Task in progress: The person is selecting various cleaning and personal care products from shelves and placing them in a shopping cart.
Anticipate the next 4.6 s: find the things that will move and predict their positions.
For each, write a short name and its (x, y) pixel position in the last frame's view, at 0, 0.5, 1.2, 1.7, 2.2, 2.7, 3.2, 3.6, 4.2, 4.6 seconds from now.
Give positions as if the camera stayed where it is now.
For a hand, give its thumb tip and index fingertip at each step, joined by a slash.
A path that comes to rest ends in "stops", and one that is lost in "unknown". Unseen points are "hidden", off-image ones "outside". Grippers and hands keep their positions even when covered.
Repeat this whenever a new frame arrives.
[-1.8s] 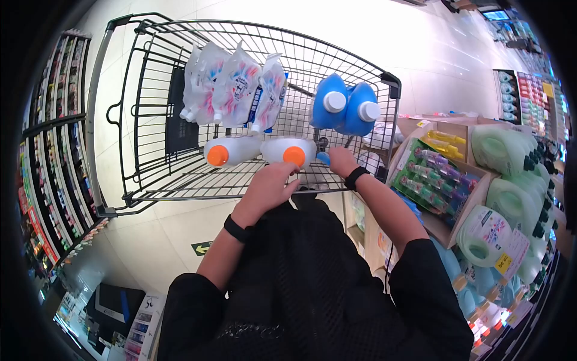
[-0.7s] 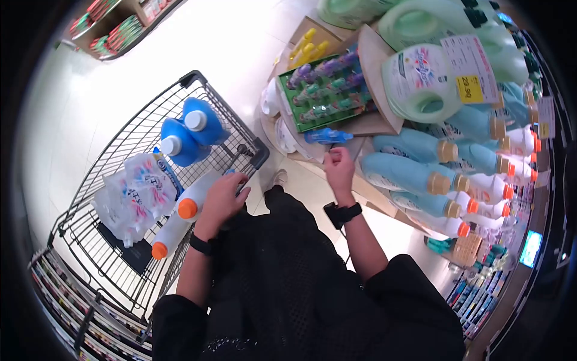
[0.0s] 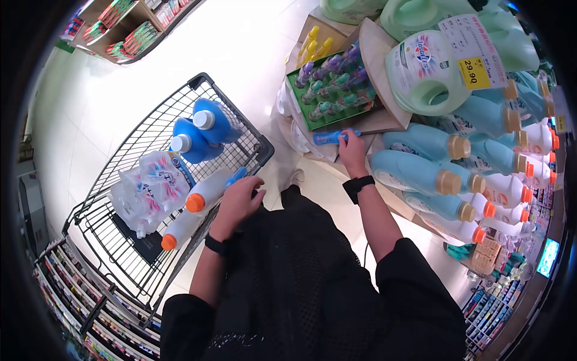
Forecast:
blue spray bottle: (334, 137) (353, 189) (326, 209) (337, 215) (325, 186) (329, 177) (333, 178) (313, 182) (313, 188) (312, 200)
left hand: (267, 192)/(263, 184) (315, 206)/(314, 188) (305, 237)/(294, 219) (314, 236)/(315, 211) (320, 230)/(306, 215) (329, 246)/(308, 203) (326, 242)/(300, 208) (316, 265)/(322, 231) (312, 273)/(325, 237) (306, 278)/(330, 248)
right hand: (339, 138)/(342, 134) (389, 191)/(384, 177) (447, 183)/(372, 171) (422, 180)/(359, 234) (409, 163)/(328, 160) (383, 170)/(326, 131) (376, 172)/(329, 139) (374, 167)/(341, 147) (365, 183)/(341, 147) (366, 175)/(317, 140)

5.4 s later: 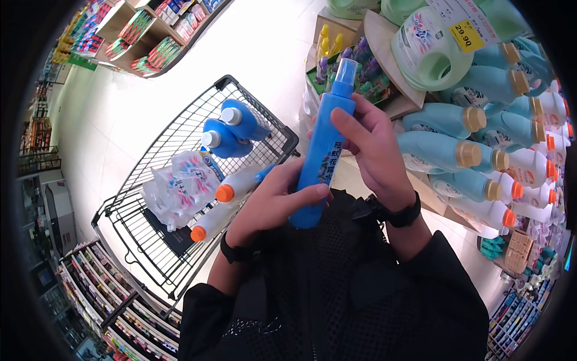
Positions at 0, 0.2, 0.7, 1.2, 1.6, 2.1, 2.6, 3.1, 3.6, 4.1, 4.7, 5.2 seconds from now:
blue spray bottle: (325, 149) (323, 147) (253, 147) (246, 157) (258, 165) (260, 167) (274, 160) stops
blue spray bottle: hidden hidden hidden (358, 123) (358, 123) (358, 123) (358, 123) (364, 124) (366, 127) (356, 120) (365, 126) (343, 131)
clear plastic cap: hidden hidden hidden (365, 119) (365, 119) (365, 119) (365, 119) (377, 120) (377, 126) (375, 128) (372, 131) (406, 129)
left hand: (330, 191)/(330, 178) (325, 190)/(320, 165) (266, 163)/(255, 139) (238, 185)/(236, 179) (248, 204)/(244, 202) (248, 204)/(244, 201) (255, 187)/(250, 181) (270, 174)/(265, 165) (279, 179)/(274, 171) (349, 137)/(333, 119) (366, 128)/(364, 117) (361, 130)/(353, 110)
right hand: (337, 112)/(327, 100) (333, 116)/(321, 98) (243, 141)/(254, 125) (248, 155)/(247, 147) (259, 159)/(259, 158) (264, 168)/(266, 165) (286, 116)/(288, 119) (367, 123)/(380, 113) (370, 127)/(375, 123) (357, 124)/(362, 123) (367, 132)/(370, 130) (396, 133)/(403, 112)

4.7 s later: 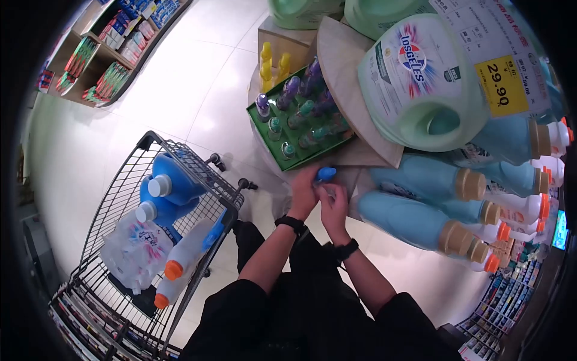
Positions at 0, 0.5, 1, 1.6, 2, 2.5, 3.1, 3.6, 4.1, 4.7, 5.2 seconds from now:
blue spray bottle: (324, 175) (273, 264) (156, 348) (193, 329) (195, 323) (205, 332) (229, 346) outside outside outside outside
clear plastic cap: (330, 192) (360, 289) outside outside (173, 351) (181, 350) outside outside outside outside outside
wire shopping cart: (155, 244) (155, 244) (155, 244) (155, 244) (155, 244) (149, 252) (150, 261) (154, 267) (155, 281) (157, 332) (157, 332)
left hand: (324, 183)/(321, 169) (288, 299)/(277, 262) outside outside/(169, 356) outside/(168, 344) outside/(187, 347) outside outside outside outside outside
right hand: (324, 194)/(328, 189) (344, 291)/(360, 259) outside outside outside/(143, 340) (215, 276)/(206, 263) (215, 285)/(219, 278) (214, 275)/(222, 274) (219, 285)/(230, 286) (215, 335)/(205, 326) outside

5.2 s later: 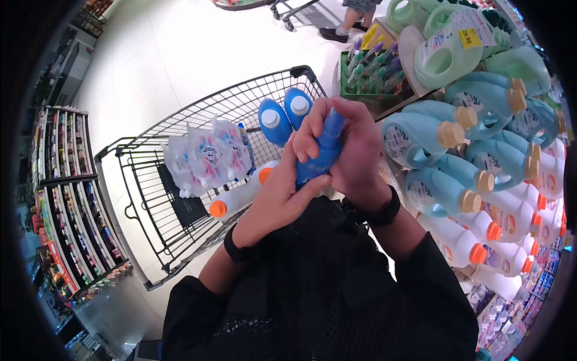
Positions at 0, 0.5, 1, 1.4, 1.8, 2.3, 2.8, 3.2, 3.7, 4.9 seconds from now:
blue spray bottle: (319, 153) (326, 152) (345, 153) (339, 150) (342, 147) (347, 141) (357, 149) (344, 148) (342, 145) (338, 144)
clear plastic cap: (334, 122) (352, 114) (371, 122) (367, 107) (376, 109) (384, 102) (409, 131) (394, 121) (390, 117) (408, 111)
left hand: (326, 177)/(306, 135) (331, 183)/(319, 168) (339, 190)/(332, 174) (338, 184)/(330, 167) (328, 174)/(323, 152) (334, 167)/(327, 152) (323, 165)/(316, 146) (314, 162)/(309, 146) stops
right hand: (344, 94)/(316, 129) (358, 87)/(306, 143) (385, 89)/(336, 155) (380, 84)/(357, 88) (387, 99)/(376, 86) (393, 98)/(385, 85) (435, 126)/(353, 98) (401, 127)/(398, 100) (382, 132)/(397, 80) (400, 127)/(414, 81)

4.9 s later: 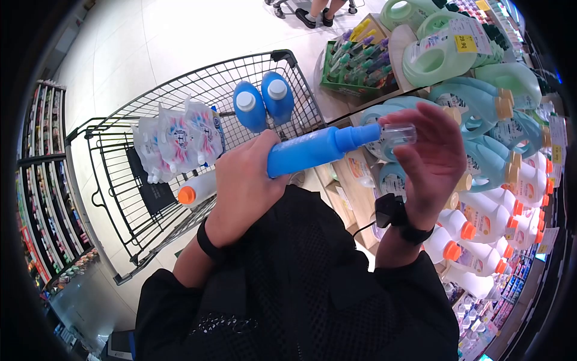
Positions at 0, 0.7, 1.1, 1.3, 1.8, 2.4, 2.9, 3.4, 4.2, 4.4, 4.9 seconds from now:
blue spray bottle: (312, 152) (310, 151) (297, 152) (294, 151) (295, 153) (291, 156) (289, 145) (347, 89) (348, 99) (350, 99) (353, 100)
clear plastic cap: (399, 134) (359, 138) (335, 139) (324, 139) (317, 147) (323, 151) (325, 132) hidden hidden hidden hidden
left hand: (282, 165)/(277, 150) (286, 166)/(281, 150) (292, 166)/(289, 150) (288, 166)/(286, 149) (280, 169)/(278, 155) (275, 165)/(269, 155) (272, 155)/(260, 134) (213, 203)/(205, 201) (216, 204)/(211, 210) stops
right hand: (386, 151)/(413, 100) (354, 150)/(364, 120) (335, 146)/(338, 117) (324, 150)/(322, 127) (313, 157)/(318, 140) (305, 165)/(312, 139) (315, 131)/(328, 124) (362, 78)/(364, 82) (363, 89)/(363, 93) (361, 90)/(360, 94) (362, 82)/(365, 89)

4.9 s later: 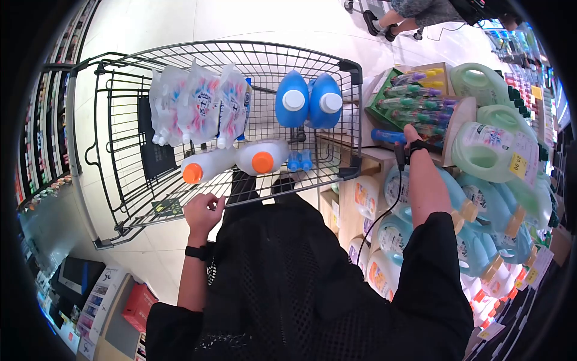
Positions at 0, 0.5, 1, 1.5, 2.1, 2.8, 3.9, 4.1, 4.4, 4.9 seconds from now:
small green spray bottle: hidden hidden hidden hidden (391, 103) (409, 108) (396, 111) (395, 109) (394, 106) (389, 106)
left hand: (222, 198)/(215, 204) (222, 198)/(215, 205) (221, 196)/(214, 205) (221, 196)/(213, 206) (220, 195)/(212, 205) (214, 192)/(208, 195) (211, 185)/(205, 197) stops
right hand: (406, 125)/(404, 132) (392, 129)/(397, 135) (396, 136)/(400, 137) (407, 116)/(419, 114) (402, 96)/(410, 99) (424, 111)/(431, 114) (413, 108)/(415, 111) (410, 105)/(412, 109) (409, 102)/(413, 107) (399, 101)/(405, 104)

